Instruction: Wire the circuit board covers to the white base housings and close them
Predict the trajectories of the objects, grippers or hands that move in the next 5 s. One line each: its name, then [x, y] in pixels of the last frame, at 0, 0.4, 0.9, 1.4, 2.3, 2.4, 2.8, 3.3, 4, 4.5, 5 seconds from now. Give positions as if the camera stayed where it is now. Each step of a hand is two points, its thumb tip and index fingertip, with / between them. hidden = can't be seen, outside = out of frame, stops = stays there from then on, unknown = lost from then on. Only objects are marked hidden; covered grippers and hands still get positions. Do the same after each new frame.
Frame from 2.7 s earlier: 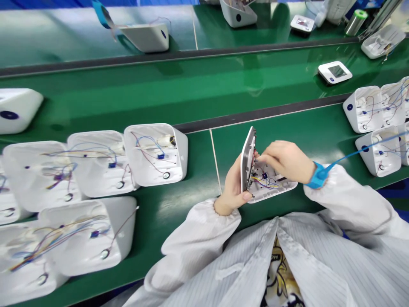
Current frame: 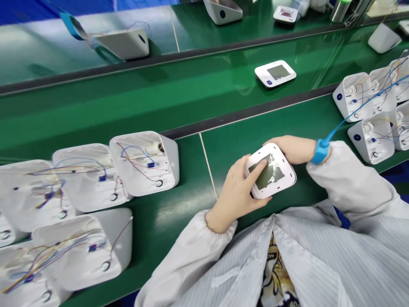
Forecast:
white display cover with circuit board: [270, 171] [272, 170] [256, 159] [236, 161] [257, 163] [251, 168] [255, 157] [256, 158] [260, 162] [243, 149] [209, 86]
white base housing with wires: [273, 181] [273, 179] [263, 168] [253, 169] [269, 169] [263, 175] [262, 167] [263, 167] [269, 170] [252, 158] [218, 102]
left hand: [268, 195]/[265, 161] [277, 203]/[268, 155] [279, 175]/[247, 147] [247, 133]/[241, 121] [285, 180]/[262, 136] [286, 184]/[265, 142] [286, 183]/[269, 149] [283, 182]/[265, 144] [283, 179]/[263, 141] [271, 166]/[249, 136] [256, 153]/[251, 138]
right hand: [272, 155]/[265, 157] [283, 150]/[285, 163] [273, 166]/[271, 145] [270, 161]/[264, 142] [273, 155]/[283, 141] [264, 171]/[256, 144] [261, 180]/[242, 154] [254, 171]/[232, 145] [233, 127]/[229, 113] [281, 124]/[276, 118] unknown

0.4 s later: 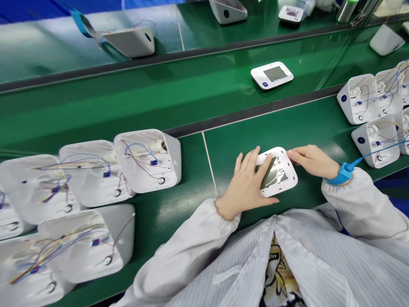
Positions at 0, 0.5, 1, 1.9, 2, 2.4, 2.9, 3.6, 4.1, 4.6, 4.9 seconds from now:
white display cover with circuit board: [273, 172] [258, 161] [238, 163] [259, 165] [253, 170] [257, 159] [258, 160] [262, 163] [245, 151] [213, 87] [191, 44]
white base housing with wires: [275, 181] [265, 169] [255, 170] [270, 171] [265, 177] [264, 168] [265, 168] [271, 171] [255, 160] [222, 103] [198, 61]
white display cover with circuit board: [272, 75] [272, 75] [272, 75] [272, 75] [272, 75] [272, 75] [272, 75] [272, 75] [272, 75] [272, 75] [117, 86]
left hand: [278, 205]/[270, 156] [280, 177]/[249, 147] [250, 134]/[244, 121] [286, 182]/[264, 137] [287, 186]/[267, 143] [287, 185]/[271, 150] [285, 184]/[267, 145] [285, 181]/[265, 142] [273, 168]/[252, 136] [258, 154]/[253, 139] [261, 157]/[258, 146]
right hand: [285, 152]/[287, 165] [274, 167]/[273, 146] [272, 162]/[267, 143] [275, 156]/[285, 143] [265, 172]/[258, 145] [263, 181]/[244, 155] [255, 173]/[234, 146] [236, 128]/[232, 113] [284, 126]/[278, 120] unknown

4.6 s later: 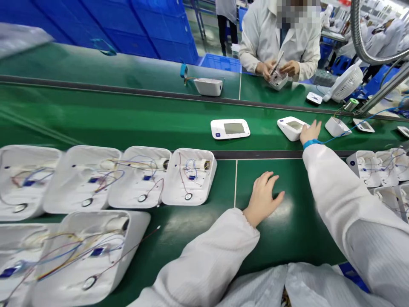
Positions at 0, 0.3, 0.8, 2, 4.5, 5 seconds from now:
white display cover with circuit board: [289, 146] [283, 123] stops
white base housing with wires: [289, 155] [283, 131] stops
white display cover with circuit board: [230, 129] [223, 128] [244, 120] [272, 180] [283, 198] [283, 207]
white base housing with wires: [337, 127] [337, 127] [337, 127] hidden [304, 205] [304, 205]
left hand: [282, 192]/[279, 177] [283, 195]/[282, 184] [277, 191]/[278, 186] [221, 175]/[270, 173] [279, 220]/[280, 200] unknown

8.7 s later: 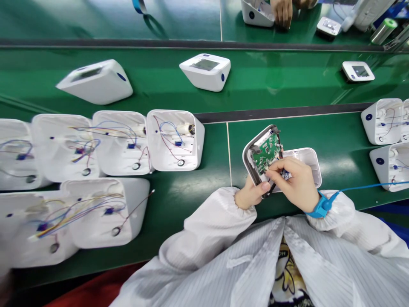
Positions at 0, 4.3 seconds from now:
white display cover with circuit board: [263, 157] [286, 153]
left hand: [266, 183]/[275, 166] [288, 190]/[287, 141]

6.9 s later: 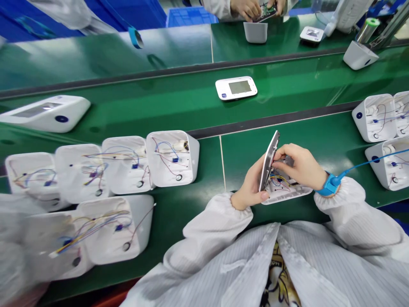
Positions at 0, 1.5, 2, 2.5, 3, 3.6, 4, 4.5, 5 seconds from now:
white display cover with circuit board: [269, 161] [273, 167] [272, 167] [272, 164] [272, 164] [272, 162] [276, 165] [276, 165] [290, 173]
white display cover with circuit board: [236, 88] [201, 88] [259, 93] [321, 130] stops
left hand: [268, 200]/[274, 154] [275, 212]/[272, 155] [272, 209]/[272, 154] [270, 201]/[275, 153] [271, 201]/[275, 152] [271, 201]/[275, 152] [275, 203]/[276, 152] [274, 203]/[275, 154] [289, 199]/[285, 161]
right hand: [274, 163]/[276, 162] [227, 115]/[223, 109] [278, 100]/[274, 95] [304, 172]/[302, 152] [277, 178]/[279, 170] [285, 172]/[280, 159] [283, 175]/[279, 176] [281, 174]/[280, 179] [283, 168]/[277, 163]

